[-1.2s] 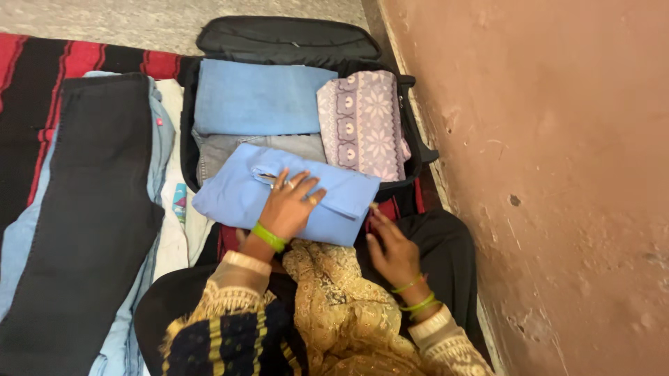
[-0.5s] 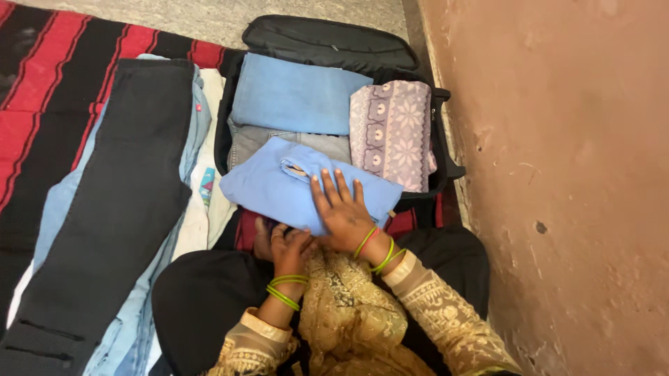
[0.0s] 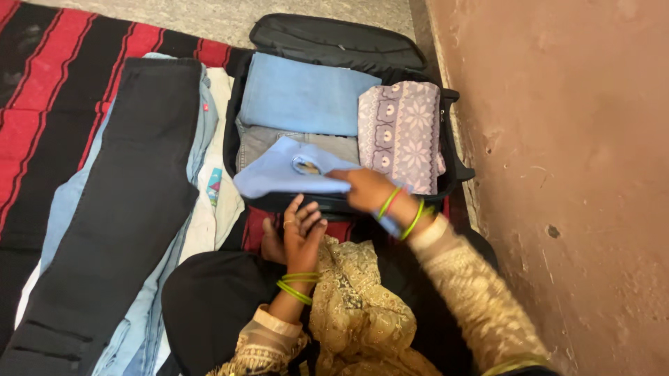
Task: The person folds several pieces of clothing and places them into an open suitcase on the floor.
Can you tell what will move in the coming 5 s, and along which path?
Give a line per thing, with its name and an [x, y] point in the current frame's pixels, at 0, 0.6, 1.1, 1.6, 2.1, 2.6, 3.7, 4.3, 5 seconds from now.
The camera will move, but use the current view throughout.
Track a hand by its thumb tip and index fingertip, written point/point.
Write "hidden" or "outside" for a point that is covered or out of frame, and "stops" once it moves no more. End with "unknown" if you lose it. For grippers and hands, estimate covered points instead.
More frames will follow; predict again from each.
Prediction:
folded periwinkle blue garment: [311, 178] [329, 160] [321, 149] [315, 151] stops
left hand: [322, 222]/[298, 197] [240, 167]/[244, 131] [268, 156]/[250, 129] [257, 163]/[243, 140] [301, 191]/[295, 185] [300, 165]/[296, 156] [295, 152]/[260, 118] [301, 159]/[280, 122] [360, 192]/[365, 156]
right hand: [350, 193]/[328, 176] [365, 159]/[351, 159] [345, 130]/[331, 113] [357, 191]/[348, 186] [337, 204]/[329, 192] [326, 180]/[318, 161] [335, 175]/[338, 138] [355, 123]/[360, 105] [378, 110]/[390, 84]

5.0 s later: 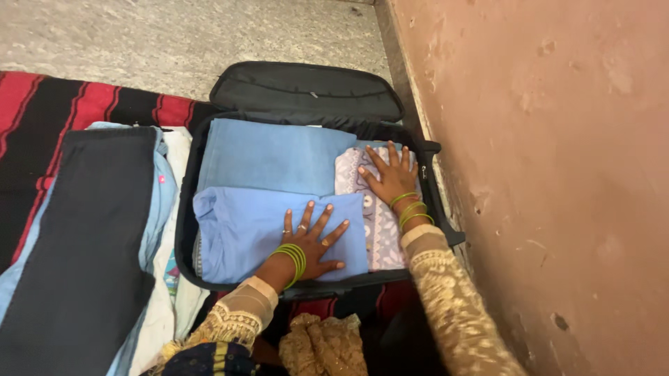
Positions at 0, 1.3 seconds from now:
left hand: [342, 268]/[346, 224] [154, 229]/[144, 222]
right hand: [359, 171]/[369, 142] [295, 295]/[294, 268]

